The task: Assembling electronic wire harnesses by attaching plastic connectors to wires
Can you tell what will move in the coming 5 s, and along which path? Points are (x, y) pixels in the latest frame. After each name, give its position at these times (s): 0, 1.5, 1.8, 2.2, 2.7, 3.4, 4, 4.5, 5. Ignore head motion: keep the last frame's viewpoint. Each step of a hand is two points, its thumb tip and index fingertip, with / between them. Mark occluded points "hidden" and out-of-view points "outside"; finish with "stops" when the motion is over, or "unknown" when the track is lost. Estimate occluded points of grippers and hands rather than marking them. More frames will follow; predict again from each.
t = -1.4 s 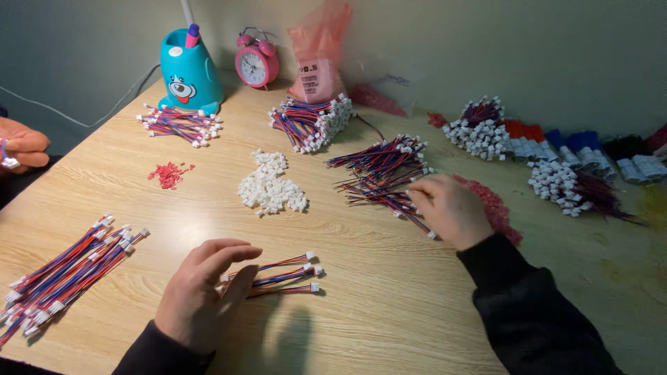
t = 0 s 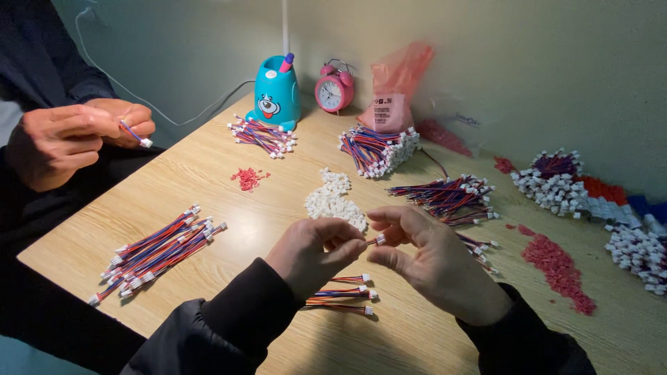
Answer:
red, blue and black wire harness: (368, 243) (329, 235) (330, 230) (329, 232) (329, 230) (330, 227) (348, 233) (371, 231) (357, 244)
left hand: (361, 244)/(359, 253) (320, 236)/(320, 234) (317, 229)/(319, 231) (318, 229)/(318, 227) (321, 231)/(321, 229) (320, 228)/(318, 228) (321, 225)/(321, 221) (319, 232)/(315, 229) (306, 230)/(308, 219)
right hand: (369, 257)/(370, 217) (336, 232)/(336, 238) (335, 229)/(334, 237) (333, 231)/(334, 238) (334, 231)/(334, 236) (338, 226)/(336, 232) (348, 226)/(345, 231) (374, 225)/(370, 226) (357, 239)/(356, 241)

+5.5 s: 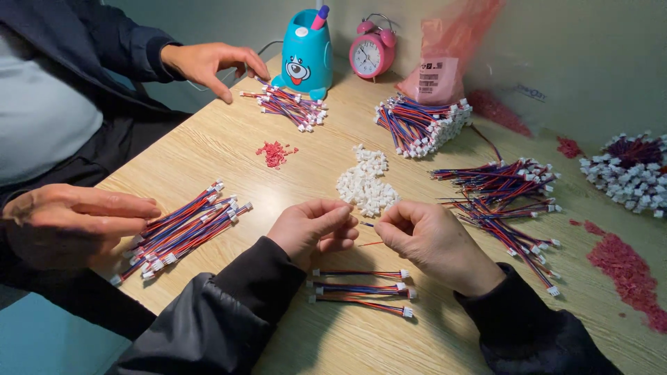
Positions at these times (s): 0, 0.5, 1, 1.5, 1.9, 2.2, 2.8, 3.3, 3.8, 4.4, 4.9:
red, blue and black wire harness: (375, 231) (362, 220) (362, 220) (358, 223) (357, 222) (357, 220) (359, 213) (361, 214) (361, 216) (358, 255) (366, 268)
small white plastic connector: (350, 211) (348, 212) (349, 213) (350, 215) (351, 216) (351, 213) (348, 210) (346, 213) (349, 215) (321, 240) (318, 265)
left hand: (350, 211)/(352, 209) (343, 205)/(349, 209) (345, 205)/(349, 208) (351, 210)/(350, 212) (350, 209)/(350, 211) (349, 210)/(351, 209) (346, 206)/(348, 209) (341, 205)/(346, 208) (344, 207)/(348, 211) (320, 234)/(323, 235) (344, 282)/(348, 264)
right hand: (377, 230)/(378, 233) (369, 219)/(369, 223) (364, 217)/(367, 223) (359, 220)/(363, 226) (357, 220)/(362, 226) (359, 220)/(360, 225) (359, 216)/(355, 210) (360, 216)/(369, 221) (359, 216)/(368, 223) (495, 211)/(492, 205) (540, 286)/(554, 289)

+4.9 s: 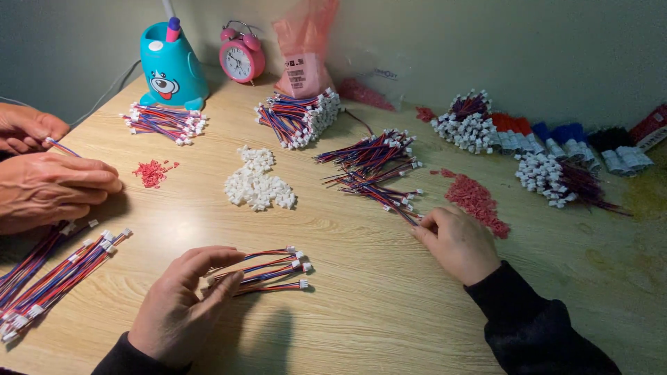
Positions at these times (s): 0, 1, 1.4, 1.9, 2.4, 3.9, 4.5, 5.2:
red, blue and black wire harness: (404, 215) (273, 239) (278, 221) (255, 215) (254, 212) (310, 182) (304, 185) (245, 217)
left hand: (237, 277)/(239, 259) (286, 236)/(289, 242) (251, 230)/(256, 229) (258, 222)/(262, 221) (256, 219)/(255, 210) (276, 214)/(278, 208) (267, 211)/(265, 207) (229, 204)/(236, 212)
right hand: (413, 230)/(425, 229) (289, 244)/(275, 220) (315, 221)/(309, 198) (259, 217)/(267, 224) (263, 210)/(268, 218) (308, 178)/(308, 181) (306, 182)/(305, 184) (249, 214)/(254, 217)

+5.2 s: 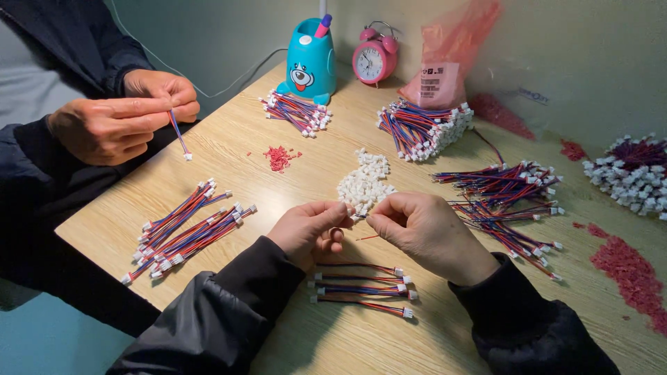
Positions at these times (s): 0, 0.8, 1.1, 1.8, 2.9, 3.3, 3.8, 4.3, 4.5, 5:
red, blue and black wire harness: (371, 226) (364, 223) (365, 226) (364, 226) (360, 211) (360, 211) (361, 211) (361, 215) (372, 227) (361, 263)
left hand: (347, 205)/(348, 213) (347, 205)/(349, 217) (350, 209)/(349, 219) (350, 208)/(350, 219) (343, 201)/(346, 214) (343, 201)/(345, 214) (344, 201)/(346, 215) (345, 202)/(346, 214) (339, 209)/(336, 214) (329, 267)/(331, 254)
right hand: (370, 222)/(373, 226) (366, 219)/(370, 225) (365, 219)/(369, 227) (365, 221)/(372, 229) (358, 216)/(366, 222) (361, 214)/(370, 220) (362, 214)/(369, 220) (354, 216)/(362, 222) (389, 224)/(388, 212) (544, 281)/(553, 278)

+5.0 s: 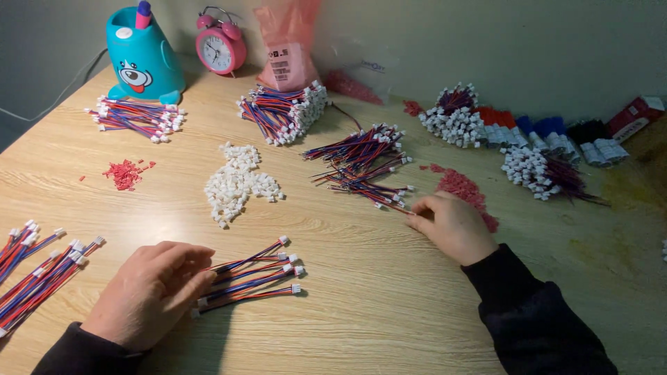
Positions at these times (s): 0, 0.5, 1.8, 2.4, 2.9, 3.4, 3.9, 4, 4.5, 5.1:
red, blue and black wire harness: (394, 206) (407, 195) (245, 219) (231, 212) (229, 212) (232, 219) (248, 218) (248, 219) (247, 221) (237, 229)
small white plastic connector: hidden hidden hidden hidden hidden hidden (230, 219) (230, 219) (227, 220) (212, 210)
left hand: (210, 274)/(212, 260) (223, 274)/(227, 267) (232, 226)/(235, 229) (226, 218)/(228, 215) (224, 215)/(224, 221) (222, 214)/(224, 214) (229, 229)/(225, 222) (228, 228)/(224, 222) (232, 227)/(218, 220) (208, 209)/(211, 206)
right hand: (408, 220)/(414, 216) (430, 189)/(429, 198) (263, 206)/(261, 200) (251, 210)/(252, 219) (246, 208)/(246, 213) (241, 213)/(242, 217) (254, 215)/(257, 219) (255, 214)/(257, 218) (254, 217)/(257, 222) (243, 223)/(248, 228)

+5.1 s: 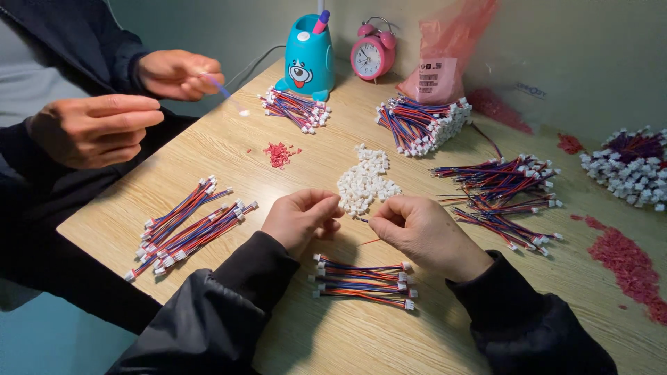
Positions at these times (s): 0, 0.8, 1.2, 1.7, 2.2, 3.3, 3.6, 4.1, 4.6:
red, blue and black wire harness: (372, 228) (361, 218) stops
small white plastic connector: (341, 203) (354, 211) stops
left hand: (340, 201)/(339, 199) (353, 213)/(352, 212) (353, 213)/(352, 211) (345, 208)/(348, 205) (342, 206)/(347, 204) (341, 204)/(346, 206) (342, 206)/(346, 209) (344, 207)/(346, 209) (346, 210)/(348, 206)
right hand: (371, 223)/(373, 229) (363, 215)/(364, 220) (362, 212)/(363, 218) (366, 215)/(367, 220) (366, 215)/(366, 221) (359, 216)/(363, 223) stops

